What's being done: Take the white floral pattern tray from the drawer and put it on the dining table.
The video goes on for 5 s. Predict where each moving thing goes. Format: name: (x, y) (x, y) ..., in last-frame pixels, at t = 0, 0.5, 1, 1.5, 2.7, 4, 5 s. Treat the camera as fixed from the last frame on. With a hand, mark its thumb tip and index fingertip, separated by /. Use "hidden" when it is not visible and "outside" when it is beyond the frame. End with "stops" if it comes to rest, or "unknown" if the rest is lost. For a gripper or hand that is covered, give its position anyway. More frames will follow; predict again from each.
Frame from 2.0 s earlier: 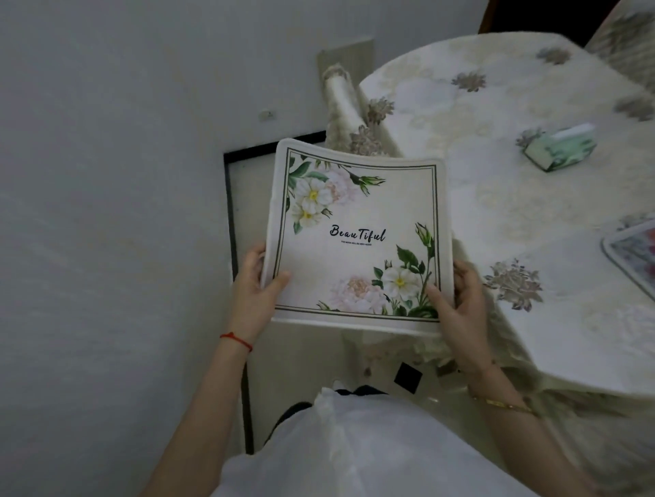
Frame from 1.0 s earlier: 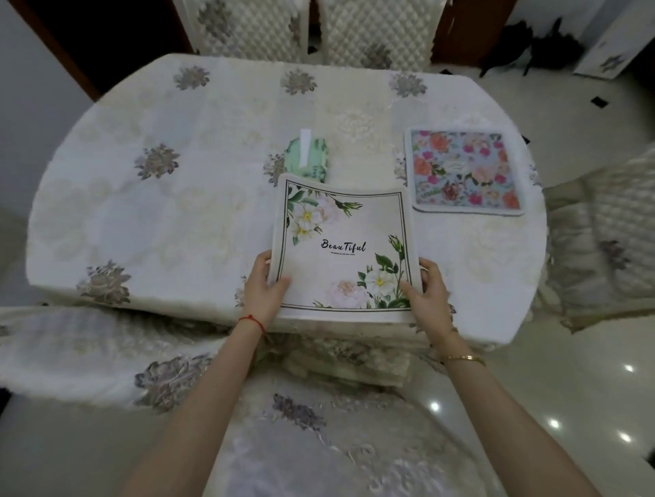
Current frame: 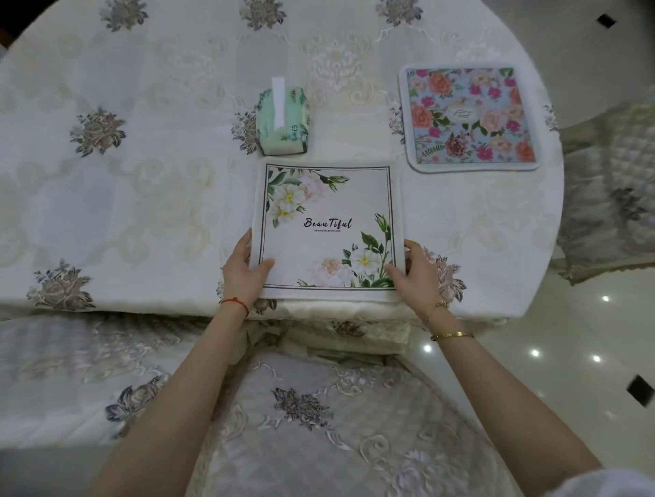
left hand: (271, 257)/(249, 231) (267, 260)/(246, 233) (259, 221)/(254, 201) (300, 185)/(293, 159) (298, 254)/(283, 216) (300, 242)/(287, 206) (307, 193)/(293, 158)
right hand: (386, 265)/(400, 243) (383, 267)/(394, 245) (372, 226)/(382, 206) (331, 193)/(341, 164) (341, 253)/(351, 219) (341, 244)/(351, 211) (326, 199)/(340, 164)

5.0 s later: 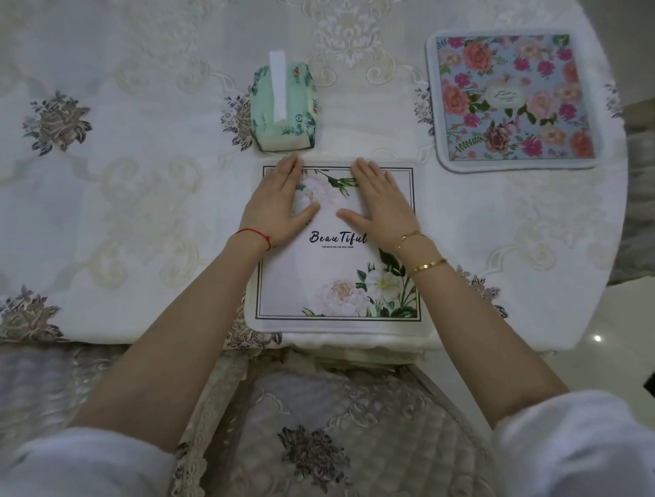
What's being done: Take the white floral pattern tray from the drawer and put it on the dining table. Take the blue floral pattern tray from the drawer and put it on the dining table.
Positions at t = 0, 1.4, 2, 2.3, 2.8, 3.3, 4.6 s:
left hand: (316, 201)/(299, 157) (311, 324)/(283, 274) (296, 350)/(283, 309) (357, 415)/(356, 371) outside outside outside
right hand: (340, 208)/(356, 163) (352, 324)/(365, 275) (436, 368)/(446, 330) (527, 449)/(537, 414) outside outside outside

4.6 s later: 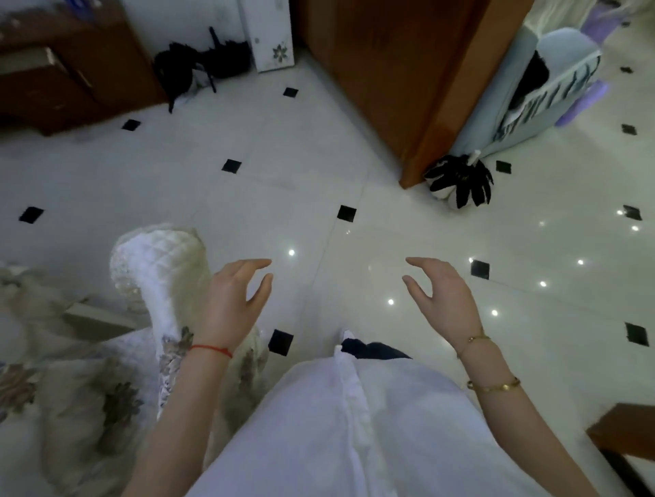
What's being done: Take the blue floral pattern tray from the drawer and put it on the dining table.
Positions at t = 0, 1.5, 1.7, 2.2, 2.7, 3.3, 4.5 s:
left hand: (267, 278)/(267, 265) outside outside outside outside outside outside
right hand: (408, 278)/(410, 261) outside outside outside outside outside (33, 69)/(44, 71)

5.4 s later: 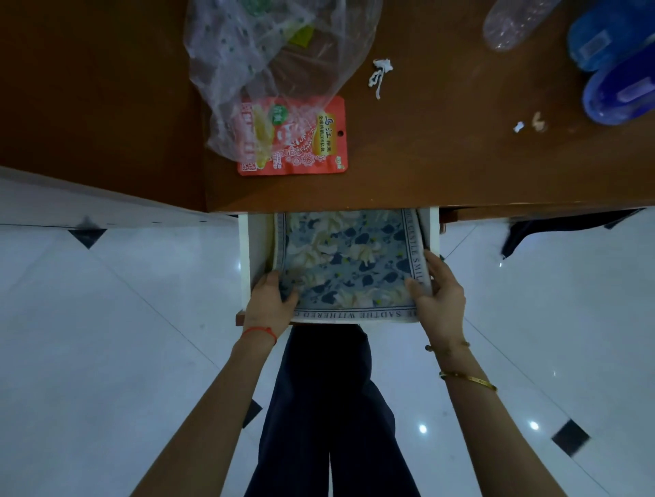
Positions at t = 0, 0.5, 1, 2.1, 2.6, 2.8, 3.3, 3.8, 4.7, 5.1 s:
blue floral tray with lettered border: (349, 260) (361, 315) (362, 320) hidden hidden hidden hidden hidden hidden hidden
left hand: (295, 287)/(283, 267) (292, 356)/(276, 329) (287, 377)/(269, 341) unknown
right hand: (409, 280)/(424, 254) (443, 356)/(455, 322) (443, 370)/(447, 332) unknown

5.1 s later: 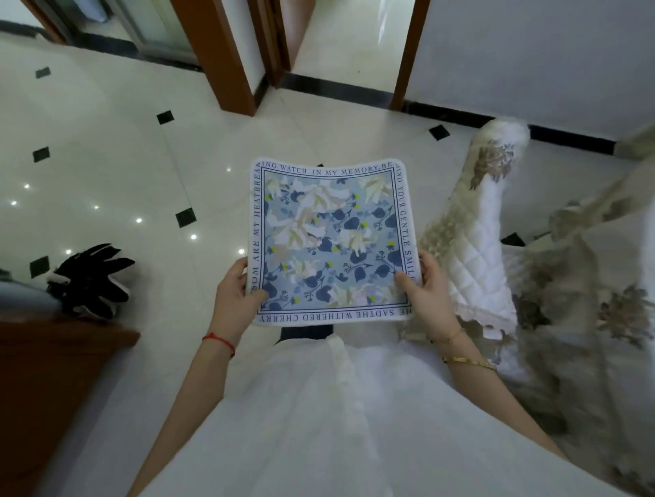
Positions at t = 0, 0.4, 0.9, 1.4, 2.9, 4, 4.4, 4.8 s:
blue floral tray with lettered border: (330, 242) (370, 112) (464, 44) (586, 15) outside outside outside outside
left hand: (267, 294)/(265, 261) (311, 131)/(318, 98) (410, 37)/(422, 17) outside outside outside outside outside
right hand: (396, 271)/(402, 253) (419, 134)/(428, 119) (502, 62)/(516, 45) (617, 29)/(632, 25) outside outside outside outside

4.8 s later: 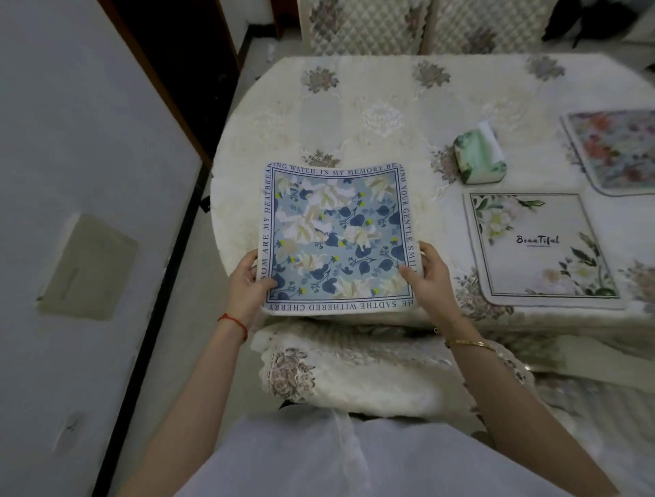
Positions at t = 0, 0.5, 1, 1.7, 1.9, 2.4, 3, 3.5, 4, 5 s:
blue floral tray with lettered border: (336, 237) (352, 227) (352, 233) stops
left hand: (275, 285)/(269, 256) (302, 257)/(300, 231) (301, 261)/(293, 237) (299, 266)/(288, 239) (299, 264)/(288, 237) (294, 241)/(285, 225) (336, 197)/(334, 176) (323, 200)/(312, 173) (336, 221)/(328, 193) (318, 263)/(310, 228)
right hand: (401, 265)/(405, 248) (402, 250)/(406, 235) (402, 258)/(410, 244) (401, 265)/(411, 250) (400, 263)/(410, 248) (405, 251)/(420, 234) (346, 199)/(353, 178) (379, 207)/(397, 185) (354, 226)/(364, 201) (375, 270)/(390, 239)

